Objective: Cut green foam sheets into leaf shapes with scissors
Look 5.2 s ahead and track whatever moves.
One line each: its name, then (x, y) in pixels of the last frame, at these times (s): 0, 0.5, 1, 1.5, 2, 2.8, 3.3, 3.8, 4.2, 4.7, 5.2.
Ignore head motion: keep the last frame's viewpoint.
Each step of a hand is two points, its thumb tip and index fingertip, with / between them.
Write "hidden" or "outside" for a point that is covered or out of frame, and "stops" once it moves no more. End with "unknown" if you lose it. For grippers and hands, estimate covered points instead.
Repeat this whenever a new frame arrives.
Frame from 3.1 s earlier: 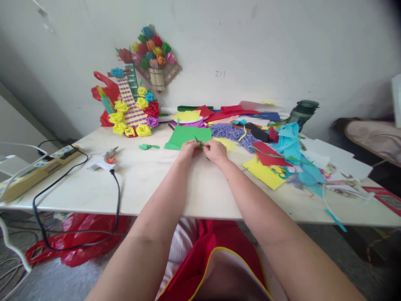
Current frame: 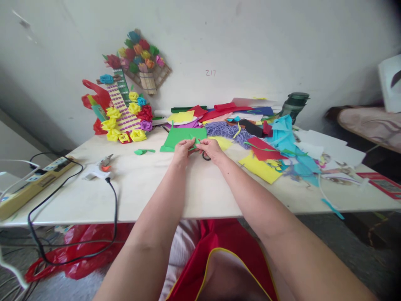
small green foam leaf: (195, 141) (191, 141) (195, 137) (204, 142) (204, 143) (177, 134) (151, 148) stops
left hand: (196, 139)/(191, 144) (192, 137)/(188, 142) (198, 139)/(193, 144) (206, 145)/(201, 148) (206, 144)/(200, 148) (180, 138)/(181, 141) (155, 145)/(153, 144) (175, 140)/(175, 142) (182, 140)/(181, 143) (187, 138)/(190, 143) (183, 141)/(185, 139)
right hand: (195, 145)/(199, 148) (193, 145)/(198, 147) (198, 141)/(200, 143) (203, 139)/(205, 138) (204, 136)/(206, 139) (202, 139)/(201, 144) (203, 139)/(203, 144) (207, 146)/(205, 147) (200, 152)/(197, 151) (202, 146)/(199, 142) (211, 143)/(206, 141)

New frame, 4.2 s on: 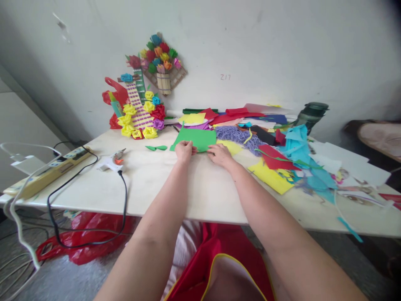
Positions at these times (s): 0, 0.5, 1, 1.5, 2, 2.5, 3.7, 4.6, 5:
left hand: (192, 141)/(191, 144) (198, 140)/(200, 145) (193, 142)/(195, 140) (194, 141)/(195, 138) (193, 141)/(192, 138) (188, 142)/(189, 139) (190, 142)/(192, 138) stops
right hand: (209, 154)/(206, 153) (211, 149)/(209, 145) (221, 146)/(216, 143) (217, 157)/(218, 155) (219, 157)/(217, 154) unknown

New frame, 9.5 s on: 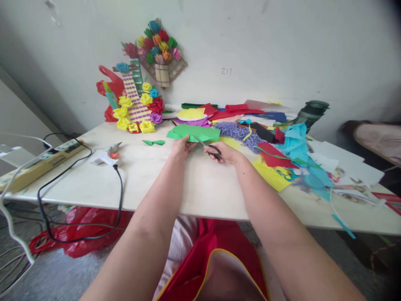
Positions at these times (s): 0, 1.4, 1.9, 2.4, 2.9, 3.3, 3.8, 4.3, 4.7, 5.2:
green foam sheet: (194, 133) (194, 132) (192, 132) (193, 130) (194, 128) (195, 124) (205, 123) (201, 124) stops
left hand: (190, 136)/(189, 134) (187, 134)/(189, 134) (185, 134)/(186, 132) (185, 134)/(185, 132) (188, 132)/(189, 133) (190, 131)/(190, 133) (193, 133)/(192, 134) (188, 129)/(190, 130) stops
right hand: (204, 148)/(206, 153) (200, 152)/(207, 154) (199, 153)/(199, 146) (201, 151)/(199, 139) (207, 146)/(204, 145) (207, 147)/(205, 151) stops

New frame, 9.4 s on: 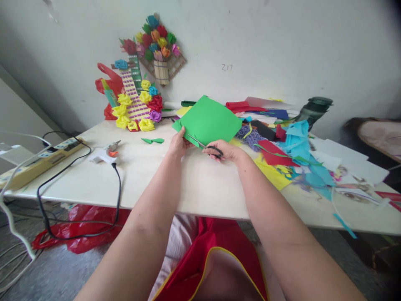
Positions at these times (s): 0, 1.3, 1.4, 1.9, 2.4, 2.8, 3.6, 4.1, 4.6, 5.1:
green foam sheet: (207, 121) (210, 125) (210, 125) (210, 123) (212, 121) (211, 124) (212, 129) (215, 126) (220, 123) (221, 124)
left hand: (184, 127)/(190, 130) (185, 128)/(189, 129) (185, 128)/(189, 129) (185, 128)/(189, 129) (186, 127)/(190, 129) (186, 128)/(190, 129) (187, 128)/(191, 130) (184, 125)/(189, 132) (199, 139)/(197, 132) (200, 139)/(196, 126)

